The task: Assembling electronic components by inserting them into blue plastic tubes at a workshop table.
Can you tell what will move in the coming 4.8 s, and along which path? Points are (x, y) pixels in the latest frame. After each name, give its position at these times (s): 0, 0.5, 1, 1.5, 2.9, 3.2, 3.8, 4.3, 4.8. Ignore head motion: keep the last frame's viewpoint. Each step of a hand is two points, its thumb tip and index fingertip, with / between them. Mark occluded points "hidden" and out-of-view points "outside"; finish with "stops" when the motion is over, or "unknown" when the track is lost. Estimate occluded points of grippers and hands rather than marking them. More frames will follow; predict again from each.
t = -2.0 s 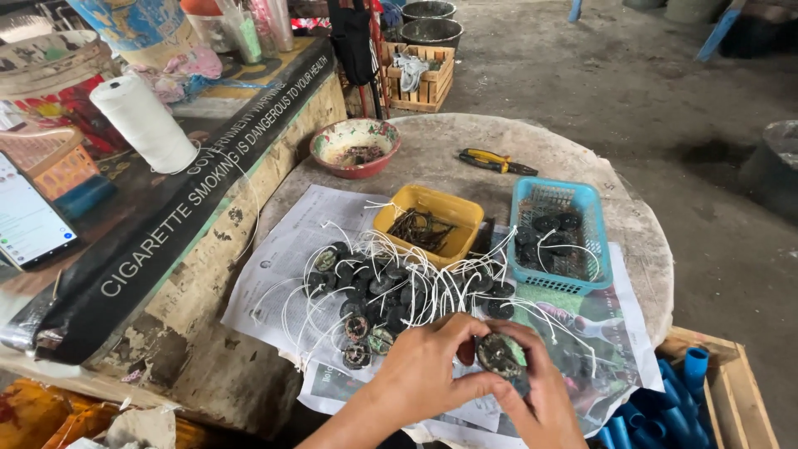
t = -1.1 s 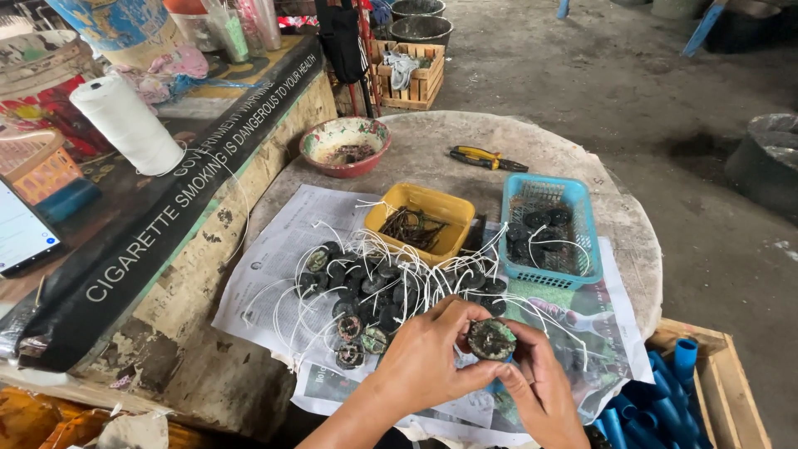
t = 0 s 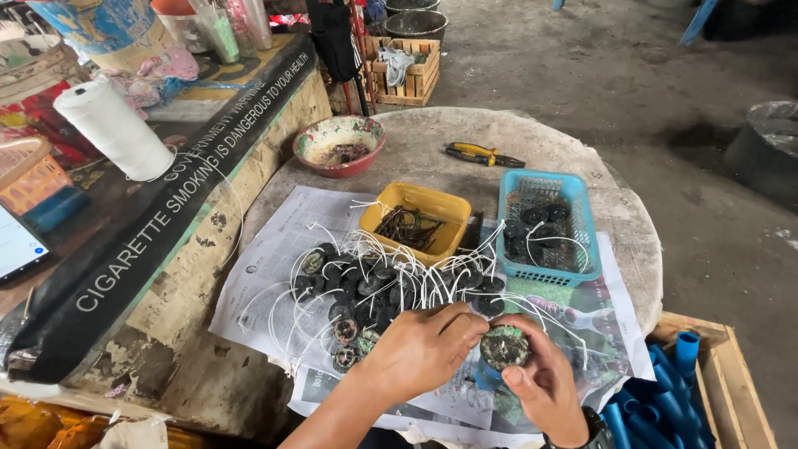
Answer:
blue plastic tube with black end cap: (495, 362) (492, 353) (486, 349) (480, 342) (468, 349) (468, 360) (462, 380) (342, 387) (334, 410)
left hand: (475, 332)/(480, 328) (478, 341)/(479, 320) (466, 333)/(467, 319) (451, 313)/(449, 304) (469, 374)/(465, 310) (468, 387)/(461, 325) (459, 424)/(439, 372) (335, 401)/(330, 374) (322, 418)/(318, 381)
right hand: (509, 368)/(497, 323) (492, 358)/(501, 314) (489, 346)/(484, 305) (478, 330)/(470, 295) (450, 371)/(461, 309) (455, 378)/(472, 317) (485, 350)/(478, 325) outside/(428, 404) outside

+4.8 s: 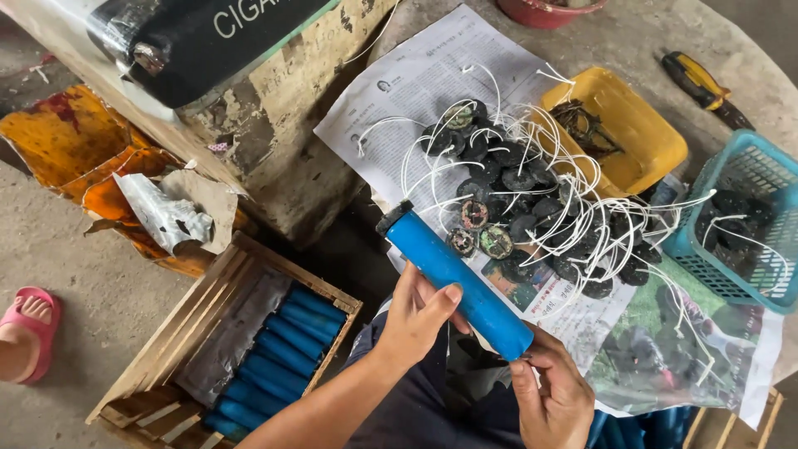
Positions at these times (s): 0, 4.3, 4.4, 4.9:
blue plastic tube: hidden (665, 358) (649, 356) (678, 375)
right hand: (518, 363)/(516, 358) (660, 380)/(677, 385) (651, 374)/(657, 381) unknown

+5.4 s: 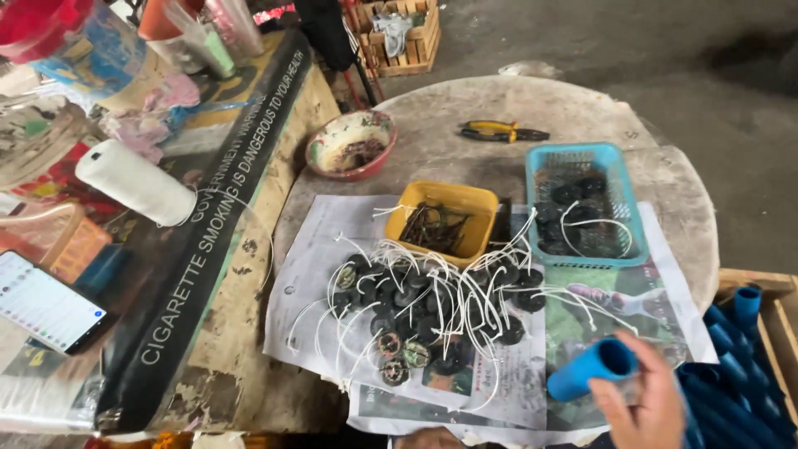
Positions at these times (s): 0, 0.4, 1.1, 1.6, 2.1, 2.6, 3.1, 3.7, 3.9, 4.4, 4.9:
blue plastic tube: (591, 369) (568, 371) (572, 368) (548, 364) (540, 375) (540, 375) (540, 375) (540, 375) (540, 375) hidden hidden
black round cap with white string: hidden hidden (516, 217) (500, 280) (502, 296) (532, 299) (548, 295) (515, 282) (527, 309) (555, 349) (537, 348)
left hand: (453, 439)/(448, 432) (518, 272)/(499, 263) (491, 224)/(494, 233) (469, 286)/(472, 291) (472, 292)/(474, 300) (506, 285)/(509, 299) (533, 328)/(550, 263) (538, 332)/(515, 238) (544, 363)/(528, 261) (573, 401)/(558, 305) (552, 390)/(534, 309)
right hand: (597, 382)/(627, 338) (552, 382)/(575, 348) (555, 384)/(571, 338) (538, 378)/(547, 340) (589, 374)/(578, 322) (553, 301)/(553, 292) (557, 288)/(553, 278) (562, 340)/(562, 335) (586, 352)/(580, 338) (562, 370)/(560, 347) (556, 381)/(556, 367)

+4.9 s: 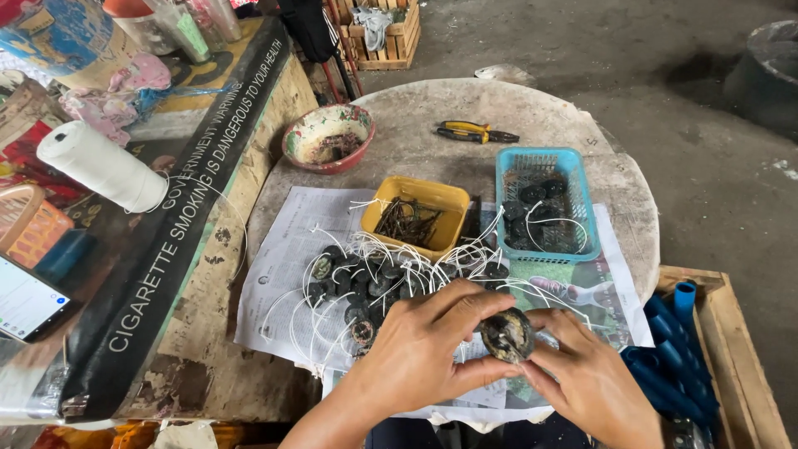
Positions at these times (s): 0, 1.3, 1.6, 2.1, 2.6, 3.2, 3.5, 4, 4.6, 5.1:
blue plastic tube: hidden (519, 360) (514, 345) (555, 327) (550, 322) (532, 359) (538, 399) (499, 368) (515, 364) (503, 354)
black round cap with white string: (507, 334) (515, 352) (540, 331) (594, 297) (598, 313) hidden hidden hidden hidden hidden
rusty nail: hidden hidden hidden hidden hidden hidden hidden hidden (448, 194) (492, 358)
left hand: (520, 369)/(507, 297) (529, 375)/(513, 328) (515, 371)/(499, 313) (501, 352)/(502, 348) (484, 317)/(486, 318) (529, 344)/(523, 346) (544, 368)/(542, 364) (425, 207)/(429, 207) (439, 205)/(435, 203) (475, 361)/(465, 366)
right hand: (523, 365)/(523, 353) (513, 381)/(527, 332) (541, 357)/(542, 325) (605, 312)/(585, 291) (598, 323)/(591, 316) (550, 357)/(538, 344) (545, 373)/(538, 371) (523, 378)/(518, 369) (533, 358)/(529, 355) (521, 334)/(516, 333)

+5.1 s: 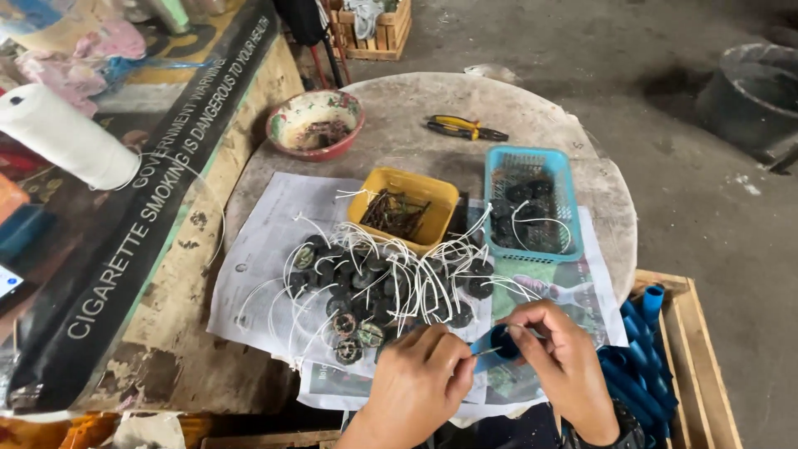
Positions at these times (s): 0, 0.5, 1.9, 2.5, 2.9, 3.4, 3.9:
left hand: (470, 354)/(459, 359) (481, 339)/(467, 347) (482, 342)/(467, 349) (482, 335)/(469, 349) (489, 335)/(471, 343) (466, 336)/(471, 359) (467, 337)/(470, 368)
right hand: (513, 328)/(508, 327) (515, 325)/(508, 328) (513, 324)/(510, 331) (517, 322)/(511, 331) (510, 331)/(506, 337) (505, 330)/(497, 337) (482, 359)/(490, 325)

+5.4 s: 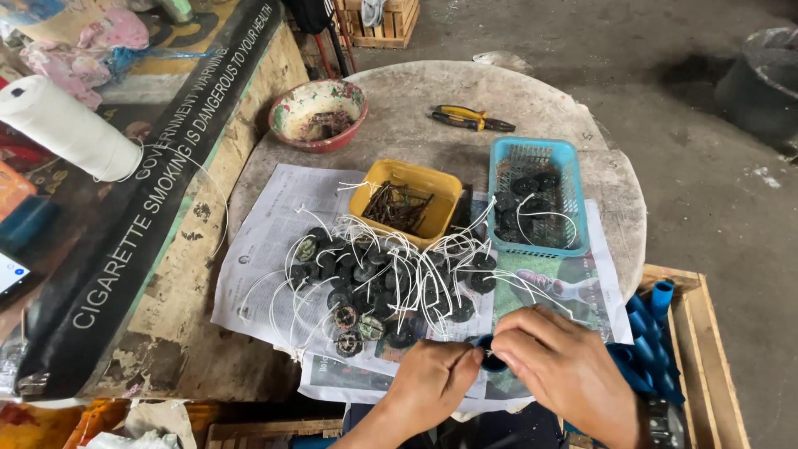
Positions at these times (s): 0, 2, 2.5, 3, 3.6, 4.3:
blue plastic tube: (489, 353) (499, 356) (499, 361) (498, 361) (529, 348) (479, 359)
black round cap with white string: hidden (492, 335) (491, 335) (490, 335) (466, 355) (463, 359)
rusty nail: (486, 353) (504, 361) (503, 375) (504, 379) hidden hidden
left hand: (478, 354)/(455, 382) (481, 365)/(471, 374) (484, 378)/(474, 379) (487, 384)/(468, 385) (485, 379)/(473, 322) (481, 383)/(468, 331)
right hand: (502, 351)/(500, 353) (548, 412)/(542, 369) (509, 390)/(503, 346) (499, 392)/(503, 349) (578, 345)/(556, 331) (480, 376)/(476, 334)

